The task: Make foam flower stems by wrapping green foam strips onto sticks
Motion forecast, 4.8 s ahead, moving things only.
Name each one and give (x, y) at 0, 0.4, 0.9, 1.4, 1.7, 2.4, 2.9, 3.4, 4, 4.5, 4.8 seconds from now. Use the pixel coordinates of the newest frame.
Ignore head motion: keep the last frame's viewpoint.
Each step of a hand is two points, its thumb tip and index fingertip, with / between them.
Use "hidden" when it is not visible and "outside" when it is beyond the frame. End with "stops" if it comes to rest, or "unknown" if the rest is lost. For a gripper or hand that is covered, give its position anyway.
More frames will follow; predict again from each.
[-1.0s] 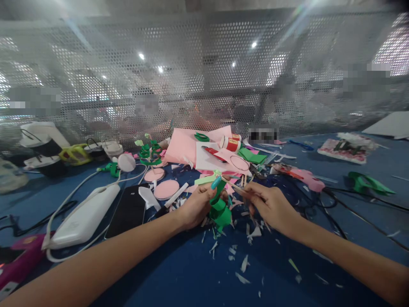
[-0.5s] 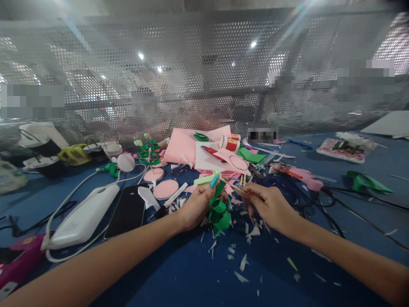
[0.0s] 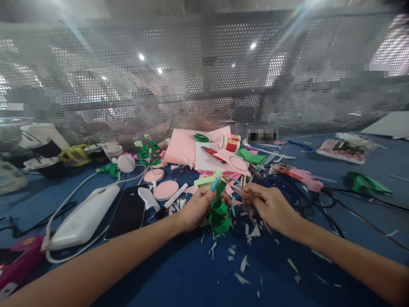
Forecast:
curled green foam strip: (220, 212) (220, 213) (220, 215) (224, 216) (226, 215) (226, 216) (225, 216) (225, 205) (221, 212) (220, 209) (223, 203)
thin wooden stick: (242, 194) (243, 196) (243, 196) (243, 194) (243, 194) (243, 196) (242, 196) (245, 201) stops
left hand: (215, 189)/(233, 195) (217, 190)/(232, 182) (221, 188)/(235, 189) (222, 188)/(236, 199) (223, 189)/(234, 201) (224, 190)/(234, 198) (223, 191)/(233, 200) (216, 183)/(230, 177) (216, 182)/(229, 185) (215, 181)/(230, 181) (216, 182)/(232, 178)
right hand: (252, 197)/(247, 205) (254, 199)/(245, 203) (254, 198)/(246, 203) (254, 199)/(242, 202) (254, 200)/(243, 203) (256, 202)/(243, 205) (253, 202)/(243, 207) (237, 195)/(241, 205) stops

